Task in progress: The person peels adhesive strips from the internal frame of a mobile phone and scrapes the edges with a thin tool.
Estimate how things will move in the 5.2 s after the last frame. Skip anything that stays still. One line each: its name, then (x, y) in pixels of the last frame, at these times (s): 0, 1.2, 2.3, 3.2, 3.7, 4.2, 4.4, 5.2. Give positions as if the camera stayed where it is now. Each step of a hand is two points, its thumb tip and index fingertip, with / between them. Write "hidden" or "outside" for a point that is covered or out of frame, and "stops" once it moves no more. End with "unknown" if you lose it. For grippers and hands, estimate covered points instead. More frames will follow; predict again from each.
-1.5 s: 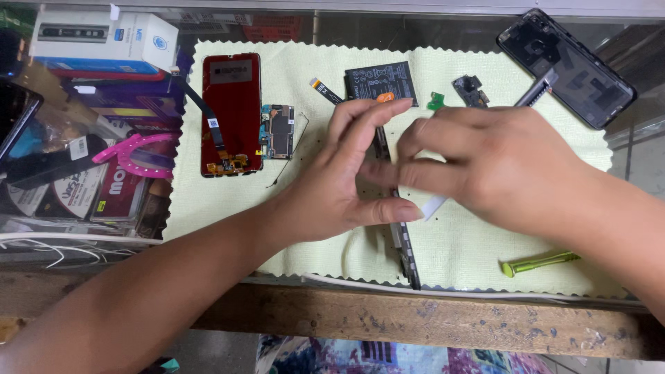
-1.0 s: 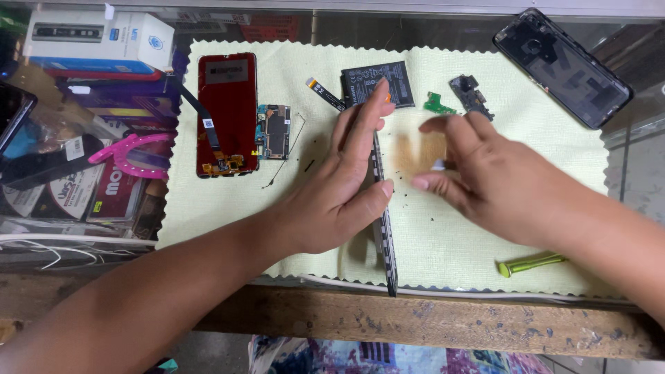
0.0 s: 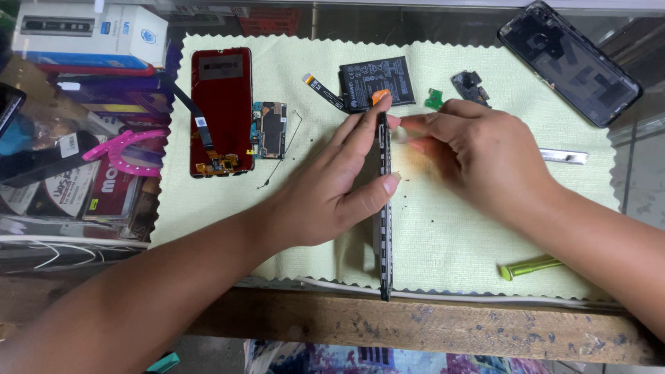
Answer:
silver utility knife: (551, 156) (535, 157) (530, 161) (548, 184) (557, 178) (532, 181) (531, 168) (528, 183)
right hand: (421, 146)/(409, 128) (414, 159)/(403, 146) (412, 162)/(412, 152) (417, 170)/(405, 157) (417, 161)/(408, 150) (408, 171)/(402, 154) (410, 173)/(403, 160) (409, 172)/(406, 159)

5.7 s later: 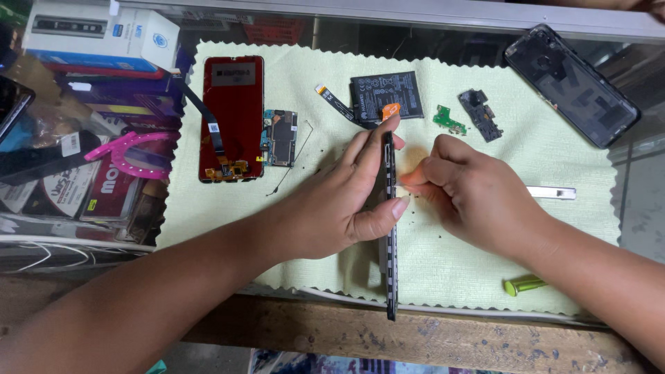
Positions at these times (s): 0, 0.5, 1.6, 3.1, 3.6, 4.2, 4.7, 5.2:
silver utility knife: (537, 192) (533, 201) (531, 203) (532, 195) (531, 199) (534, 207) (527, 201) (558, 194)
right hand: (420, 193)/(418, 178) (423, 186)/(419, 168) (416, 189)/(417, 176) (418, 204)/(418, 191) (419, 203)/(421, 191) (422, 210)/(418, 196) (418, 211)/(418, 199) (429, 181)/(429, 170)

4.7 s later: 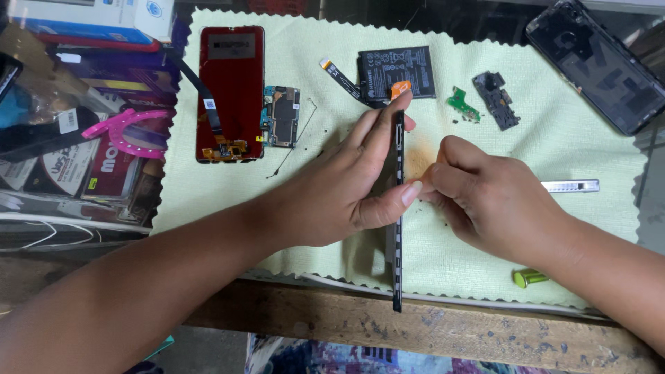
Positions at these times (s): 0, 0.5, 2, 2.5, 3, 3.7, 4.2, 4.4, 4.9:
silver utility knife: (551, 187) (586, 180) (561, 182) (555, 187) (556, 186) (558, 185) (562, 181) (556, 181) (559, 187)
right hand: (429, 196)/(431, 183) (443, 164)/(443, 152) (428, 174)/(434, 165) (431, 186)/(435, 174) (430, 195)/(427, 180) (431, 193)/(423, 173) (426, 178)/(433, 169) (422, 176)/(427, 167) (428, 184)/(429, 169)

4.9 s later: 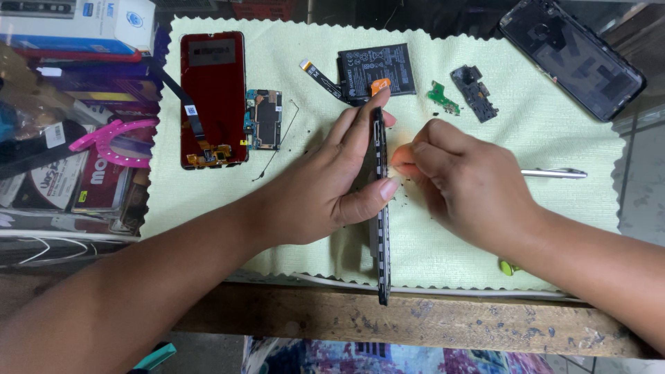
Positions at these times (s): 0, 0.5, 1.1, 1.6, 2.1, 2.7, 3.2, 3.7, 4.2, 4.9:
silver utility knife: (532, 173) (529, 179) (535, 156) (529, 157) (529, 163) (533, 188) (530, 184) (529, 183) (553, 185) (542, 183)
right hand: (409, 178)/(409, 163) (406, 179)/(409, 168) (413, 151)/(405, 131) (415, 153)/(397, 126) (409, 176)/(399, 149) (415, 192)/(405, 174) (405, 179)/(405, 166) (413, 195)/(405, 175) (409, 175)/(403, 169) (407, 181)/(400, 172)

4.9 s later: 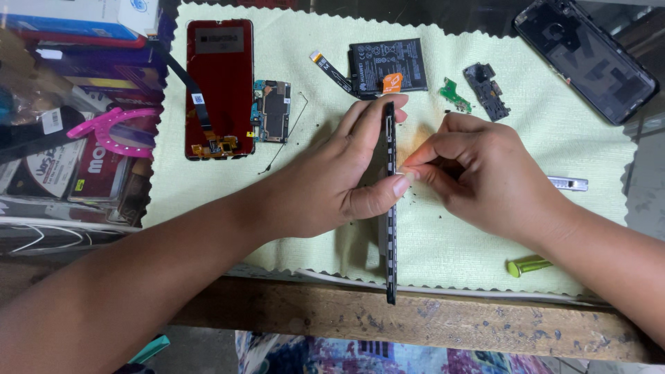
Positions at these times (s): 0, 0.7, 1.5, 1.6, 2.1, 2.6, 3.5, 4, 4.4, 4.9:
silver utility knife: (558, 183) (557, 184) (556, 133) (548, 130) (540, 134) (546, 143) (556, 148) (549, 151) (544, 152) (540, 162)
right hand: (419, 178)/(412, 168) (422, 179)/(417, 168) (431, 138)/(420, 123) (426, 134)/(416, 121) (424, 134)/(409, 123) (424, 135)/(421, 128) (421, 141)/(414, 126) (423, 158)/(412, 143) (424, 158)/(408, 128) (423, 150)/(417, 130)

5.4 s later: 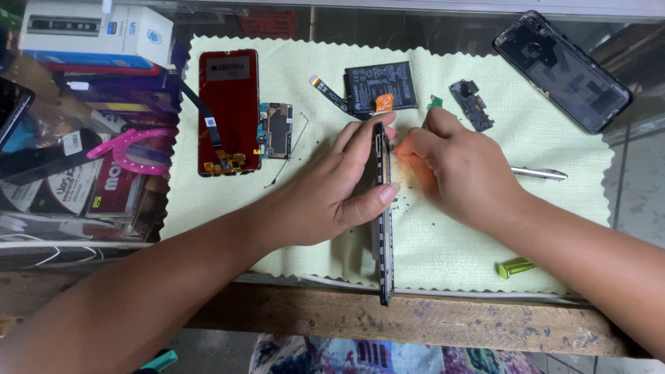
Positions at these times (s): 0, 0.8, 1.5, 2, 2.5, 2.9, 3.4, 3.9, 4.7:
silver utility knife: (523, 171) (638, 166) (572, 179) (533, 216) (527, 213) (548, 135) (519, 145) (525, 149) (507, 101)
left hand: (396, 187)/(392, 117) (391, 188)/(387, 112) (399, 191)/(389, 111) (403, 220)/(380, 112) (400, 218)/(379, 112) (397, 205)/(376, 111) (388, 191)/(379, 108) (391, 192)/(381, 106) (349, 151)/(341, 89)
right hand: (415, 165)/(404, 143) (476, 158)/(480, 149) (483, 219)/(440, 203) (418, 219)/(406, 207) (417, 223)/(412, 211) (420, 149)/(412, 132) (401, 145)/(409, 139) (411, 162)/(400, 149) (407, 179)/(390, 168)

